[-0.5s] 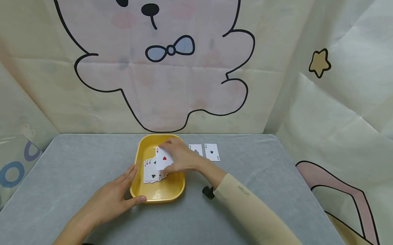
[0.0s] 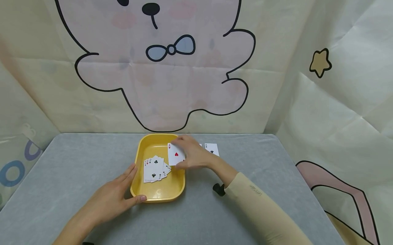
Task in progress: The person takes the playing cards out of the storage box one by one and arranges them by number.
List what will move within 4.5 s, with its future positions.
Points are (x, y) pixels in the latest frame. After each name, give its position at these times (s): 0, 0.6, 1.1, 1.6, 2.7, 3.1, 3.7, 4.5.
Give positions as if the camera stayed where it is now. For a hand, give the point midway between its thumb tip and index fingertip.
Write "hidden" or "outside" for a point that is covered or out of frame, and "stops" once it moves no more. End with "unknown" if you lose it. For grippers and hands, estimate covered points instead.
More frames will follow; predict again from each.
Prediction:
ace of hearts playing card: (176, 154) (191, 149) (203, 148) (211, 147) (227, 149) stops
right hand: (175, 155) (190, 149) (202, 148) (212, 147) (228, 149) (228, 152) (227, 152) (227, 140)

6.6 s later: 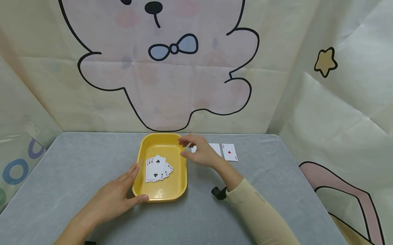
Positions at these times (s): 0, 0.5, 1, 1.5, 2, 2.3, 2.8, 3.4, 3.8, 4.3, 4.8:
two of clubs playing card: (157, 169) (157, 169) (157, 169) (157, 169) (156, 169) (156, 168) (155, 169) (155, 169) (155, 167) (155, 163) (159, 160)
right hand: (181, 148) (170, 156) (159, 160) (153, 166) (153, 171) (153, 171) (153, 171) (152, 171) (152, 169) (152, 164) (156, 162)

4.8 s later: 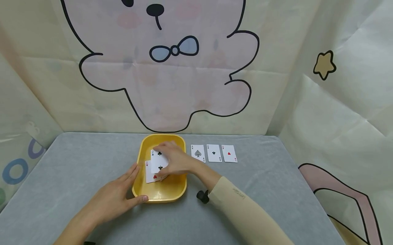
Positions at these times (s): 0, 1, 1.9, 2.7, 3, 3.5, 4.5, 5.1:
two of clubs playing card: (160, 161) (180, 162) (196, 167) (201, 172) stops
right hand: (156, 162) (178, 163) (194, 169) (200, 174) (200, 176) (200, 177) (197, 164) (184, 163)

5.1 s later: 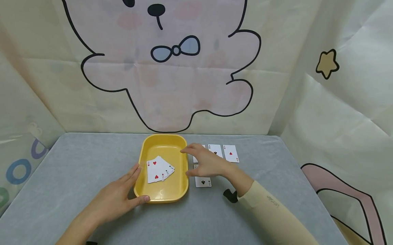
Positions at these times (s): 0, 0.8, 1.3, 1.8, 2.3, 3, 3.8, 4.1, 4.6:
two of hearts playing card: (155, 170) (155, 170) (155, 170) (156, 171) (155, 171) (156, 171) (155, 165) (156, 165) (161, 162)
right hand: (185, 163) (164, 159) (154, 158) (153, 168) (153, 172) (153, 172) (151, 166) (152, 166) (157, 163)

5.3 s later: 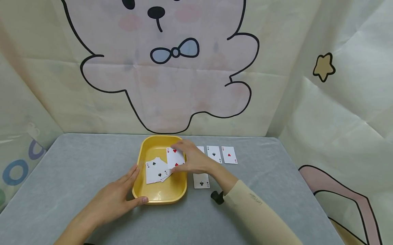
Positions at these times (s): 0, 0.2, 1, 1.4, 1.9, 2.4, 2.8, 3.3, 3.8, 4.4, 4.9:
two of hearts playing card: (176, 158) (181, 157) (196, 159) (205, 161) (213, 165) (217, 172) (218, 175) stops
right hand: (173, 159) (178, 158) (194, 160) (203, 162) (211, 166) (216, 174) (217, 176) (218, 177) (217, 171) (202, 160) (186, 158)

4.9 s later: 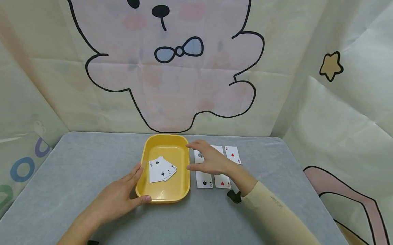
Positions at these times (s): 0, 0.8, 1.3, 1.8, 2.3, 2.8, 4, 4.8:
right hand: (189, 157) (163, 158) (159, 160) (159, 163) (155, 171) stops

